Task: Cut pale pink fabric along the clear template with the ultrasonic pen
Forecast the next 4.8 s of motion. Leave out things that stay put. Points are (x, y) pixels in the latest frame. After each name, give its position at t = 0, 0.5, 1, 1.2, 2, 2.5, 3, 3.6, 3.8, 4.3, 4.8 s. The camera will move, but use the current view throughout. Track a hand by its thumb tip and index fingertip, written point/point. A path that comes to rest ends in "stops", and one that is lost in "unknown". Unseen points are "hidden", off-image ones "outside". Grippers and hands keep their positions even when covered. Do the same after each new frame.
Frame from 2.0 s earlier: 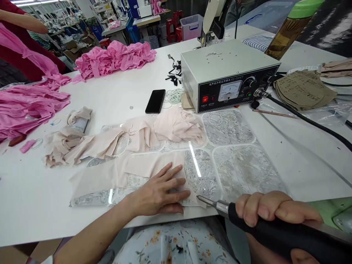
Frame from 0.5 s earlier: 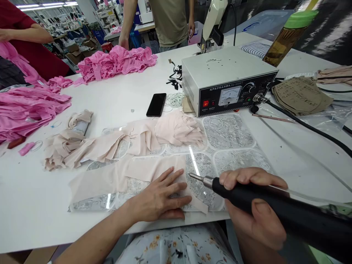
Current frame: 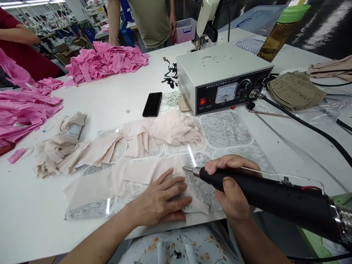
black ultrasonic pen: (267, 197) (266, 196) (265, 193) (263, 190) (262, 190) (266, 188) (265, 189) (268, 187) (268, 189) (261, 187) (264, 189)
left hand: (187, 218)/(190, 201) (186, 218)/(190, 202) (186, 218)/(189, 202) (185, 218)/(190, 202) (185, 219)/(190, 203) (181, 199)/(192, 195) (183, 176)/(179, 175) (186, 186)/(186, 174) stops
right hand: (222, 175)/(231, 168) (221, 174)/(231, 168) (222, 172)/(229, 165) (224, 171)/(231, 163) (228, 173)/(232, 166) (227, 171)/(232, 164) (227, 170)/(233, 163) (228, 170)/(234, 162) (241, 175)/(241, 165) (240, 178)/(238, 170) (241, 180)/(237, 172)

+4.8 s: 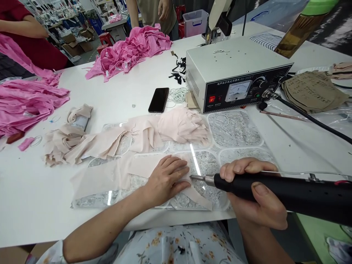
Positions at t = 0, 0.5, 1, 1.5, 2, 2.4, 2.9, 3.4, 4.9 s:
black ultrasonic pen: (281, 193) (280, 192) (286, 196) (294, 223) (293, 217) (288, 222) (287, 221) (287, 220) (280, 207)
left hand: (191, 184)/(191, 171) (191, 184)/(190, 170) (190, 183)/(190, 171) (184, 198)/(192, 194) stops
right hand: (253, 182)/(250, 173) (255, 183)/(251, 173) (263, 187)/(261, 178) (289, 218)/(274, 208) (284, 209)/(275, 198) (287, 217)/(276, 204) (286, 220)/(277, 207) (276, 216)/(272, 205) (254, 200)/(253, 192)

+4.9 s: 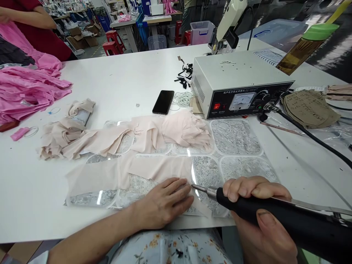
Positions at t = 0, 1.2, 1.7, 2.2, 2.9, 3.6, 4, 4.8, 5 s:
black ultrasonic pen: (283, 216) hidden hidden (280, 241) stops
long pale pink fabric piece: (134, 171) (150, 170) (151, 169) (115, 184) (117, 176) (99, 173) (101, 147) (92, 144) (92, 144)
left hand: (187, 205)/(193, 199) (157, 185)/(159, 184) (163, 184)/(161, 188) (129, 196)/(138, 189) (97, 174)/(102, 174) (74, 167)/(80, 169) (88, 139)/(95, 135) (97, 190)/(89, 196) (109, 188)/(114, 183)

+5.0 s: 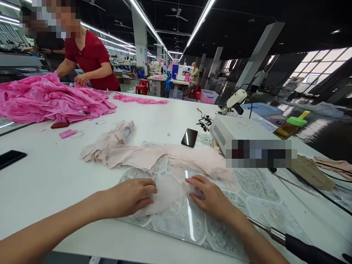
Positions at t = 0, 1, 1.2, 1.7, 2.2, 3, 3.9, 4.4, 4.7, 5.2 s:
black ultrasonic pen: (315, 255) (315, 255) (315, 255) (315, 255) (315, 255) (315, 255) (315, 255) outside outside (291, 197)
sheer pale pink fabric piece: (165, 194) (185, 210) (184, 210) (183, 210) (183, 210) (180, 212) stops
left hand: (152, 200)/(155, 196) (176, 214)/(191, 215) (175, 212)/(190, 215) (175, 211)/(188, 215) (179, 210)/(191, 214) (195, 206)/(211, 204) (193, 208)/(207, 206) (192, 208)/(206, 206) (194, 209)/(208, 207) (196, 209)/(207, 208)
right hand: (195, 193)/(186, 185) (216, 186)/(214, 191) (209, 199)/(209, 194) (213, 197)/(213, 196) (223, 199)/(215, 197) (228, 211)/(217, 203) (258, 237)/(250, 231) outside/(350, 263) outside (274, 192)/(267, 186)

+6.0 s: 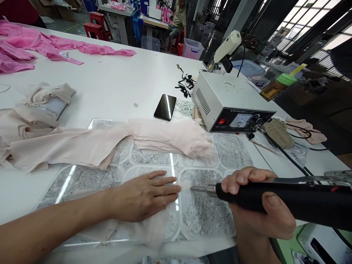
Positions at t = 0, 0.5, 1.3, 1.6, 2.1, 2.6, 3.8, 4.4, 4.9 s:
black ultrasonic pen: (285, 199) (289, 201) (283, 197) (270, 198) (268, 198) (276, 206) (292, 214) (302, 223) outside
sheer pale pink fabric piece: (140, 219) (140, 218) (141, 219) (140, 220) (141, 221) (141, 221) (143, 221) (144, 216) (154, 196)
left hand: (167, 206)/(181, 201) (166, 205)/(182, 201) (167, 207)/(179, 200) (168, 206)/(179, 200) (168, 206)/(179, 200) (167, 208)/(180, 202) (160, 202)/(167, 197) (153, 209)/(159, 199) (162, 197)/(171, 190)
right hand: (266, 193)/(254, 180) (272, 193)/(258, 182) (263, 188)/(253, 178) (250, 189)/(241, 177) (240, 185)/(235, 178) (257, 201)/(245, 187) (260, 198)/(253, 187) (288, 212)/(270, 195) outside/(298, 235)

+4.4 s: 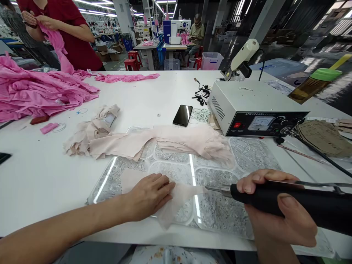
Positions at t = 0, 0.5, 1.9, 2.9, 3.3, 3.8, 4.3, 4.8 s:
black ultrasonic pen: (294, 202) (322, 242) (307, 226) (306, 227) (289, 221) (278, 216) (272, 213) (263, 208)
sheer pale pink fabric piece: (164, 197) (172, 183) (174, 179) (173, 179) (170, 178) (167, 177) stops
left hand: (171, 192)/(175, 186) (178, 185)/(186, 181) (189, 210)/(186, 192) (186, 212)/(187, 200) (186, 214)/(183, 202) (186, 215)/(179, 205) stops
right hand: (282, 193)/(270, 181) (329, 244)/(298, 218) (289, 215)/(277, 202) (289, 216)/(276, 201) (284, 214)/(271, 198) (273, 212)/(259, 197) (265, 210)/(254, 194) (261, 207)/(250, 193)

